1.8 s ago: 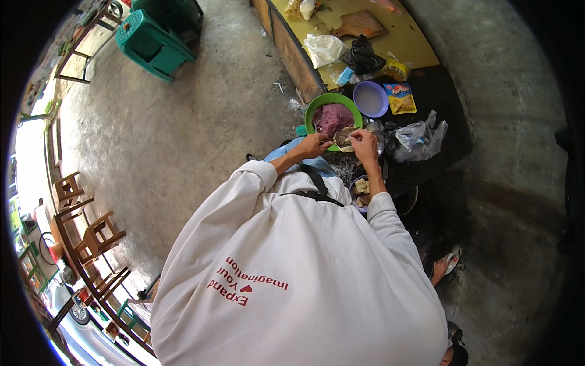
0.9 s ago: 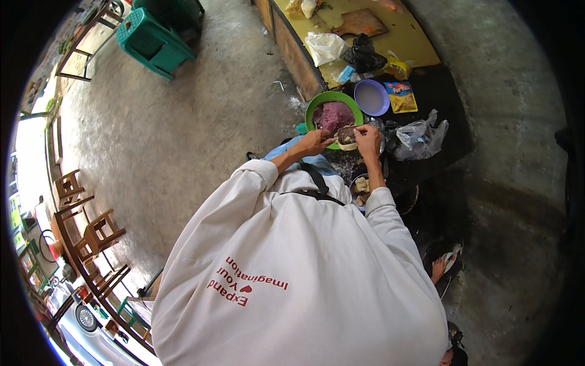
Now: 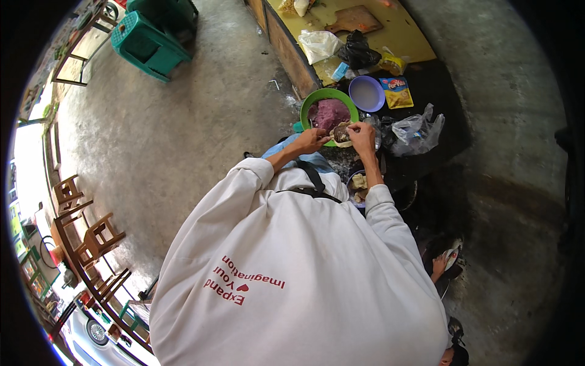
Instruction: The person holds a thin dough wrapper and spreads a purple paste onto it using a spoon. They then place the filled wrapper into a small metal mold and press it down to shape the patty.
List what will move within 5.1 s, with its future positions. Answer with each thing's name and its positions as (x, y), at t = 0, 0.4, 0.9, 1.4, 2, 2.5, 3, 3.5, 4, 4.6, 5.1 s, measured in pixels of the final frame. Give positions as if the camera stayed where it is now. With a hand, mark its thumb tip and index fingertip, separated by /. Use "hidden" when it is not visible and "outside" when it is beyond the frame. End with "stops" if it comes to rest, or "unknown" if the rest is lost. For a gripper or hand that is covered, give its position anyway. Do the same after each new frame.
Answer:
small metal hand grater: (343, 132) (341, 130) (343, 131) (343, 133) (345, 133) (345, 134) (336, 113) (345, 131) stops
small piece of cheese: (348, 129) (345, 127) (346, 131) (344, 136) (354, 135) (353, 135) (365, 125) (358, 128) (355, 132) stops
left hand: (331, 139)/(324, 139) (331, 135)/(322, 137) (331, 137)/(322, 138) (330, 139)/(322, 139) (332, 139)/(323, 140) (332, 139)/(323, 140) (320, 123)/(313, 126) (330, 137)/(320, 138) stops
right hand: (348, 128)/(350, 126) (347, 125)/(349, 123) (347, 131)/(349, 128) (347, 136)/(349, 135) (352, 134)/(354, 133) (353, 134)/(355, 133) (366, 124)/(367, 123) (356, 128)/(359, 127) (353, 131)/(356, 130) stops

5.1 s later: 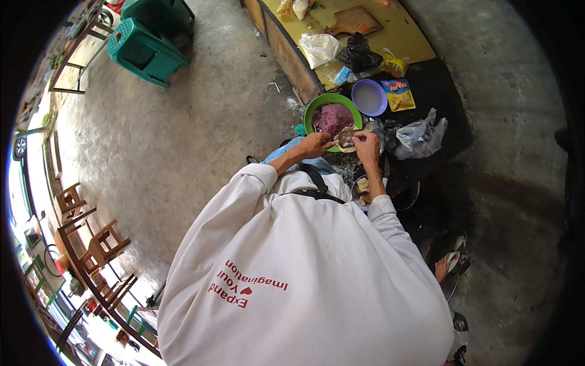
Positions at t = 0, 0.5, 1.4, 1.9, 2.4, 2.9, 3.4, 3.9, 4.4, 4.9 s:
small metal hand grater: (348, 138) (349, 136) (339, 117) (339, 118) (339, 119) (342, 124) (346, 129) stops
left hand: (335, 143)/(327, 144) (334, 142)/(325, 144) (324, 128)/(314, 133) (323, 128)/(314, 134) (324, 129)/(313, 135) (327, 133)/(320, 136) (332, 137)/(323, 139) stops

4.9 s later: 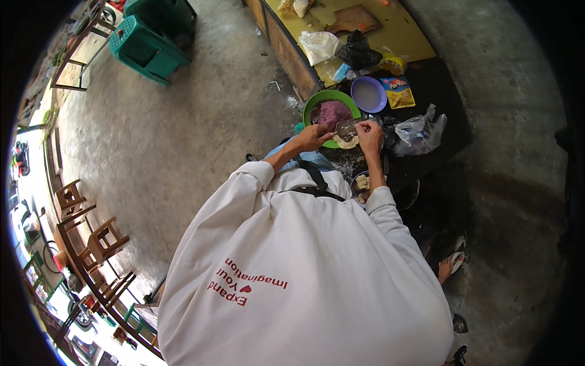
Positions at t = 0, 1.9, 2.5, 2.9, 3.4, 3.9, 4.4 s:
small metal hand grater: (347, 128) (347, 134) (348, 133) (347, 133) (347, 134) (328, 112) (325, 119)
small piece of cheese: (356, 125) (353, 132) (355, 135) (351, 136) (355, 134) (343, 128) (330, 121)
left hand: (334, 135)/(325, 137) (334, 140)/(325, 141) (333, 139)/(323, 140) (334, 139)/(324, 141) (333, 139)/(325, 141) (313, 122)/(309, 127) (310, 128)/(303, 135)
right hand: (354, 126)/(357, 126) (351, 133)/(355, 133) (351, 135)/(355, 134) (351, 134)/(354, 134) (355, 134)/(358, 133) (358, 129)/(359, 130) (328, 121)/(331, 121)

